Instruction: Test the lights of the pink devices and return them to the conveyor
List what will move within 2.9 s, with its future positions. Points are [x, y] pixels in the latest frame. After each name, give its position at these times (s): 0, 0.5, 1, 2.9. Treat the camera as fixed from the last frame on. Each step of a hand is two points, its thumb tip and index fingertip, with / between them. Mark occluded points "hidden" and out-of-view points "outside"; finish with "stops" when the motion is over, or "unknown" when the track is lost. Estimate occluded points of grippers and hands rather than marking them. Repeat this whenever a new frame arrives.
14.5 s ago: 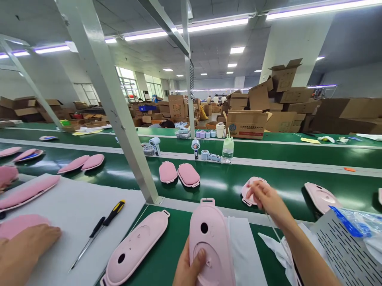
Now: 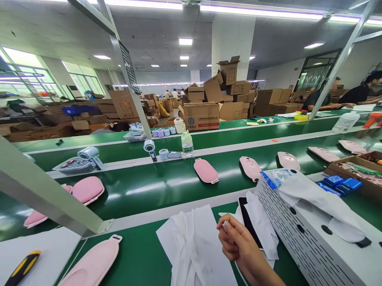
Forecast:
pink oval device: hidden hidden [219, 229] [210, 174]
white charging cable: [227, 227] [223, 227] [245, 219] hidden
right hand: [224, 219]/[221, 231] [222, 222]/[215, 230] [238, 220]/[231, 214] [213, 157]/[213, 156]

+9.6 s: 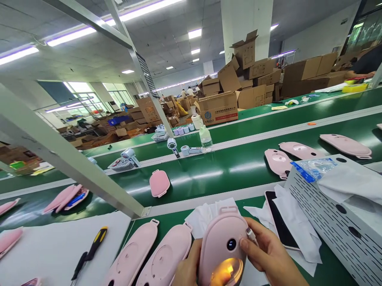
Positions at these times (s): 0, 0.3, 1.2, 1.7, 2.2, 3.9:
pink oval device: [223, 250] [229, 251] [226, 170] [225, 169] [235, 179] [235, 179]
pink oval device: hidden hidden [149, 279] [177, 262] [193, 253] hidden
white charging cable: [251, 235] [258, 228] [263, 203] [241, 195] [215, 187] hidden
right hand: [240, 238]/[230, 224] [244, 228]/[237, 223] [233, 154]/[232, 155] [227, 154]/[227, 154] [215, 185]/[215, 193] outside

